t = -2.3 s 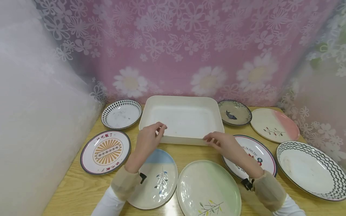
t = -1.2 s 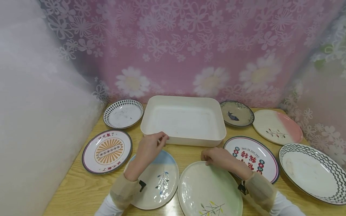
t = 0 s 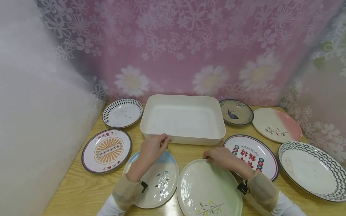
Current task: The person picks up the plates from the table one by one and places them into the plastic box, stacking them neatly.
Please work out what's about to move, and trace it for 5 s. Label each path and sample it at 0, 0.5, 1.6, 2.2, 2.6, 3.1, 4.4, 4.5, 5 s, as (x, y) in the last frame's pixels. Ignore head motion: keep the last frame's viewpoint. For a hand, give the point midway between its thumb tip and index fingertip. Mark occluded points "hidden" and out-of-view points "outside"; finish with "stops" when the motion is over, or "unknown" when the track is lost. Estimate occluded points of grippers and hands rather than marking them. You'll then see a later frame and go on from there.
cream and green plate with leaf sprig: (210, 191) (211, 190) (207, 180) (203, 157) (199, 145) (195, 148) (193, 141) (193, 139) (194, 127)
left hand: (174, 140) (174, 143) (173, 144) (177, 141) (176, 136) (175, 142) (170, 135) (170, 134) (172, 124)
right hand: (210, 161) (211, 160) (218, 149) (226, 138) (227, 136) (223, 140) (223, 130) (223, 129) (226, 126)

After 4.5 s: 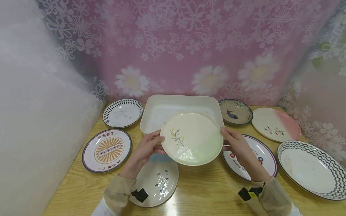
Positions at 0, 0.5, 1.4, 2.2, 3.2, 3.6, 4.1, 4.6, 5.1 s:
cream and green plate with leaf sprig: (192, 139) (194, 127) (195, 113) (195, 118) (196, 120) stops
left hand: (169, 133) (171, 124) (180, 113) (182, 117) (185, 119) (183, 121) (180, 121) (180, 124) (178, 118)
right hand: (222, 128) (225, 125) (226, 132) (226, 138) stops

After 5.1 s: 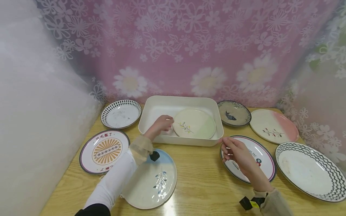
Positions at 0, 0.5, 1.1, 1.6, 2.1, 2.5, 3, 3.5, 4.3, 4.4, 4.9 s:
left hand: (177, 119) (182, 113) (188, 116) (192, 124) (192, 133) (190, 137) (190, 139) (189, 140) stops
right hand: (224, 140) (231, 134) (247, 123) (255, 121) (252, 133) (255, 140) (256, 140) (257, 141) (258, 139) (259, 139) (262, 138)

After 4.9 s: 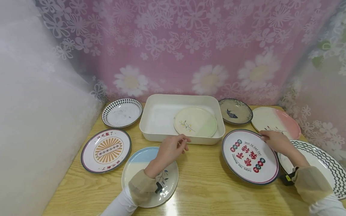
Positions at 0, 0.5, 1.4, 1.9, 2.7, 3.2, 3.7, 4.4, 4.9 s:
white plate with red Chinese characters: (250, 157) (246, 150) (223, 141) (214, 143) (202, 144) (199, 142) (196, 124) (194, 113) (194, 119)
left hand: (192, 141) (192, 141) (197, 137) (193, 135) (181, 134) (179, 135) (177, 121) (180, 111) (181, 115)
right hand: (264, 136) (264, 134) (247, 133) (238, 136) (228, 140) (226, 137) (228, 134) (226, 140) (226, 142)

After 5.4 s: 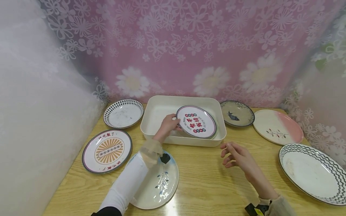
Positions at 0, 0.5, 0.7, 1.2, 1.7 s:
left hand: (183, 118) (180, 121) (180, 122) (180, 126) (180, 122)

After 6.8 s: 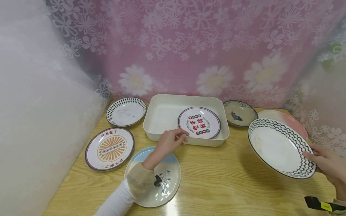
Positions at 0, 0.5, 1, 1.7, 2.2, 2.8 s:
white deep plate with black wavy rim: (282, 148) (247, 141) (221, 143) (212, 149) (209, 144) (208, 128)
left hand: (190, 135) (197, 137) (196, 133) (192, 142) (188, 137) (187, 126)
right hand: (308, 147) (270, 138) (245, 135) (235, 141) (235, 135) (240, 124)

